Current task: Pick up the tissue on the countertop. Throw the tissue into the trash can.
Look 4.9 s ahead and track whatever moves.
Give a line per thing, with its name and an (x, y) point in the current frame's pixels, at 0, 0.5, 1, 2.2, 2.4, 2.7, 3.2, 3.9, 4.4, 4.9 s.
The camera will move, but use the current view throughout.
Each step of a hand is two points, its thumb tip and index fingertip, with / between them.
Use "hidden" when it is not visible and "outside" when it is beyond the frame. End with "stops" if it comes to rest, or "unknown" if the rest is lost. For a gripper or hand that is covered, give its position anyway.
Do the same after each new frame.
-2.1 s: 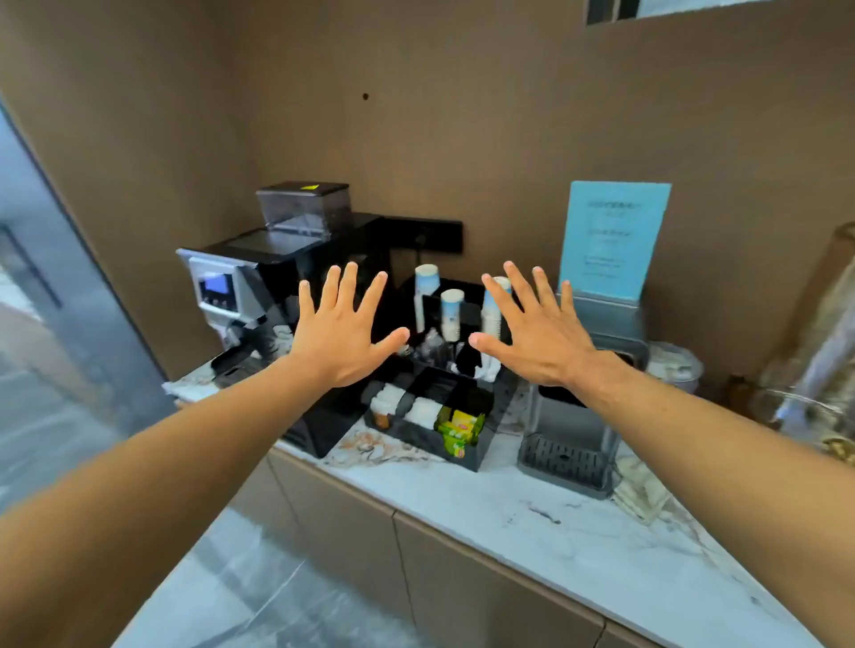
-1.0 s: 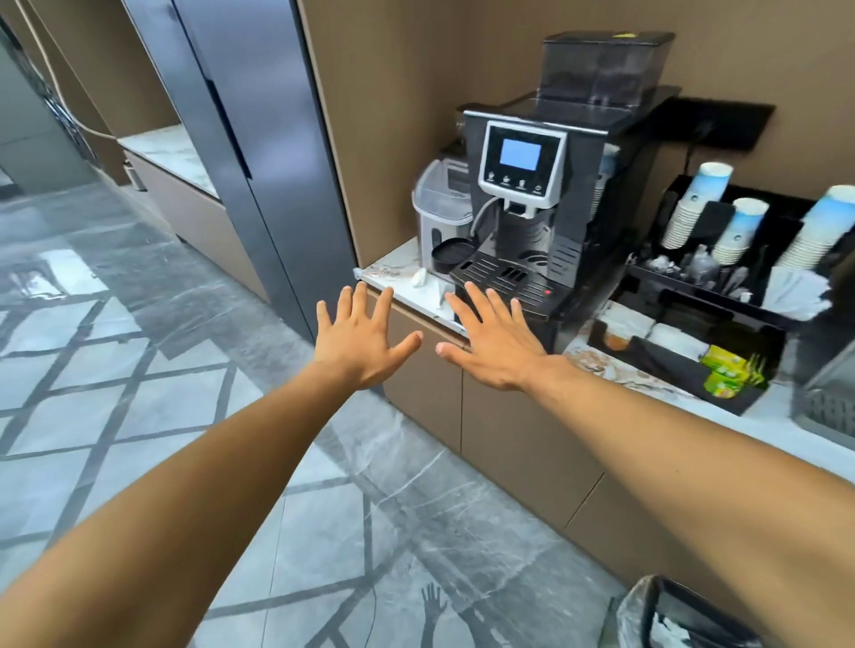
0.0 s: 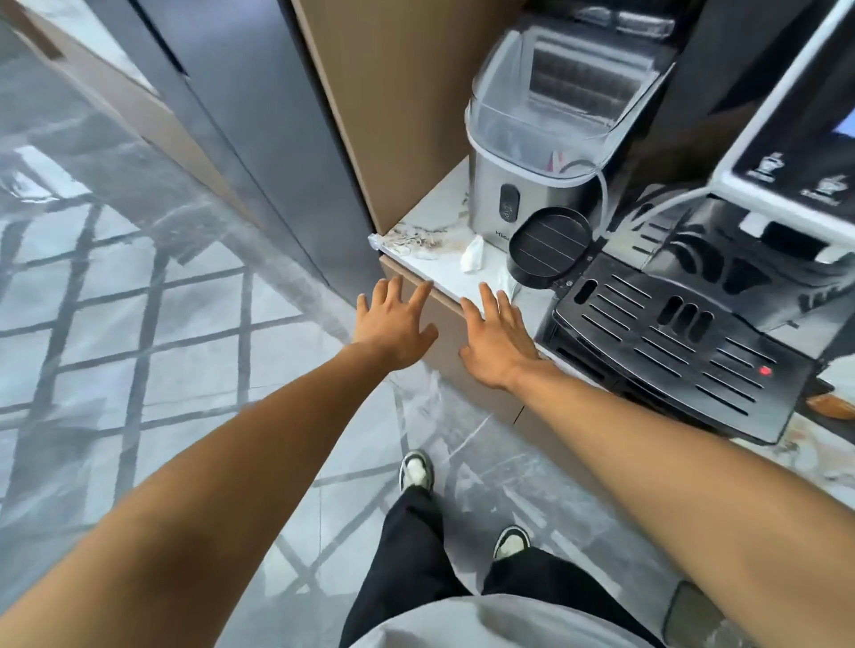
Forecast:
small crumpled white tissue: (472, 255) (473, 238) hidden (725, 640) outside outside outside outside outside hidden
larger crumpled white tissue: (508, 283) (515, 284) (507, 304) outside outside outside outside outside outside hidden
left hand: (437, 322)/(426, 278) (458, 274)/(476, 255) (459, 272)/(472, 266) outside outside outside outside outside outside outside
right hand: (465, 341)/(469, 292) (507, 305)/(511, 283) (500, 302)/(506, 298) outside outside outside outside outside outside outside

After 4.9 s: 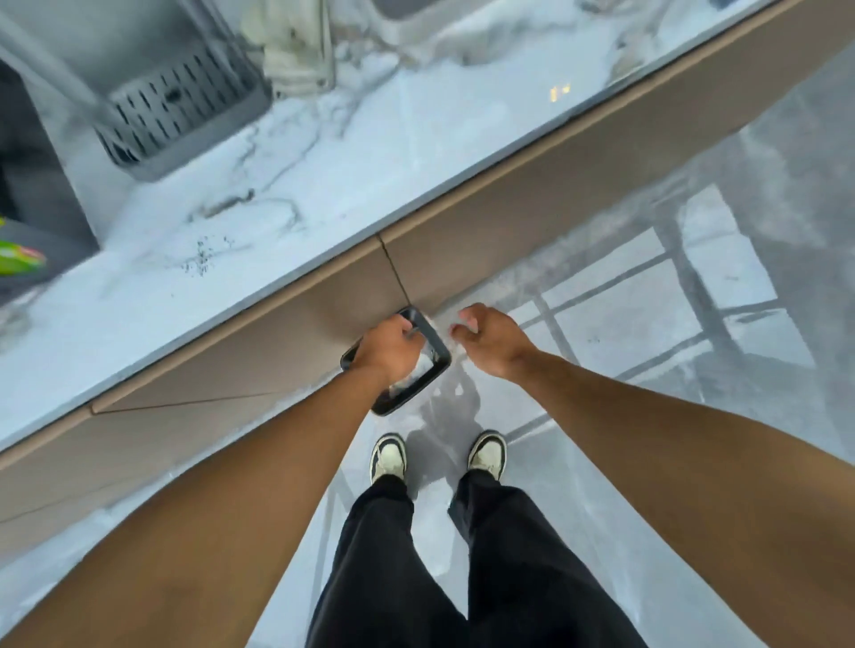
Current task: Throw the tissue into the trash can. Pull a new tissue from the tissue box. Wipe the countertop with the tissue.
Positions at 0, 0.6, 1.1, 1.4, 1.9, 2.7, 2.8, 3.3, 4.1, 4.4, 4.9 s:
white tissue sheet: hidden outside outside outside outside outside outside outside (408, 292) (330, 281) (274, 240)
left hand: (419, 332)/(415, 332) (603, 126)/(586, 128) outside outside outside outside outside (646, 34)/(615, 44) (390, 361)/(373, 346) (282, 347)/(273, 317) (234, 262)/(218, 261)
right hand: (453, 324)/(462, 320) (663, 129)/(663, 119) outside outside outside outside outside outside (420, 237)/(395, 223) (334, 188)/(318, 211) (271, 190)/(268, 189)

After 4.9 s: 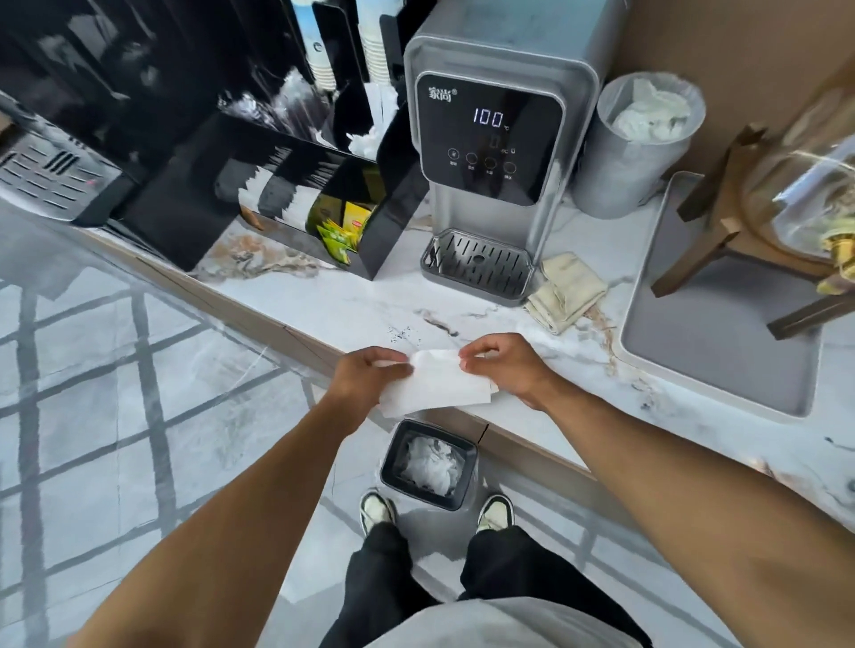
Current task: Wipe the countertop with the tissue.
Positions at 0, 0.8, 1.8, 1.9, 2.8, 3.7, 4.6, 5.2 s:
white tissue sheet: (436, 382) (444, 319) (404, 301) (391, 307) (378, 314) (401, 331) (373, 320) (392, 335)
left hand: (408, 371)/(402, 363) (424, 310)/(430, 303) (349, 290)/(341, 295) stops
right hand: (462, 363)/(462, 359) (469, 317)/(485, 318) (424, 305)/(426, 301) (413, 307)/(411, 304) (407, 304)/(399, 299) (427, 341)/(423, 326) (390, 310)/(379, 307) (416, 326)/(408, 321)

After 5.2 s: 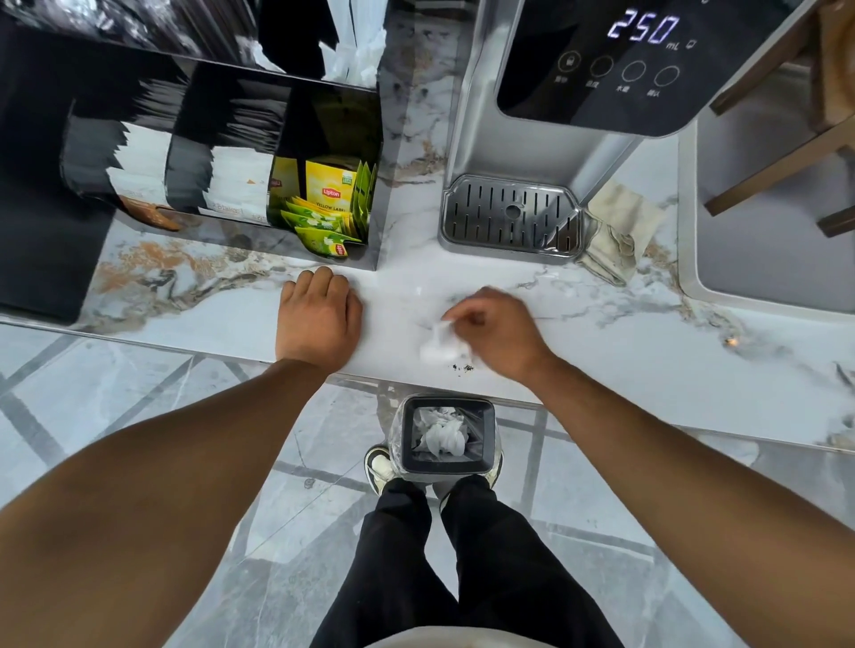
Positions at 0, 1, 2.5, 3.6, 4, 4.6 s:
white tissue sheet: (444, 343) (460, 372) (431, 281) (533, 379) (738, 335) (580, 328)
left hand: (344, 292)/(335, 300) (345, 295)/(334, 301) (343, 294)/(333, 301) (380, 300)/(368, 314) (462, 296)/(447, 309) (373, 301)/(367, 319)
right hand: (464, 321)/(450, 316) (484, 344)/(470, 336) (464, 278)/(445, 264) (574, 372)/(565, 359) (769, 356)/(758, 336) (614, 356)/(610, 331)

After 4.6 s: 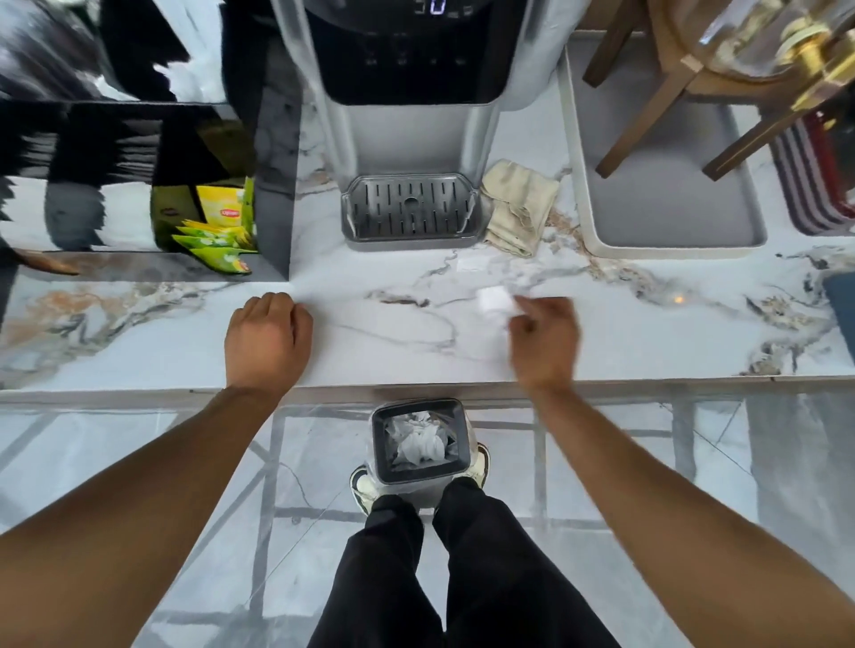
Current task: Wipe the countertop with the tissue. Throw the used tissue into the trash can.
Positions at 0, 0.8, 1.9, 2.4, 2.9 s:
white tissue sheet: (496, 303) (392, 278) (402, 477) (416, 501) (415, 450)
left hand: (284, 309)/(282, 327) (259, 339)/(254, 350) (395, 480)/(402, 470) (389, 489)/(393, 486) (394, 459)/(396, 454)
right hand: (531, 324)/(525, 301) (399, 304)/(406, 266) (407, 475)/(400, 465) (428, 498)/(429, 501) (436, 450)/(432, 440)

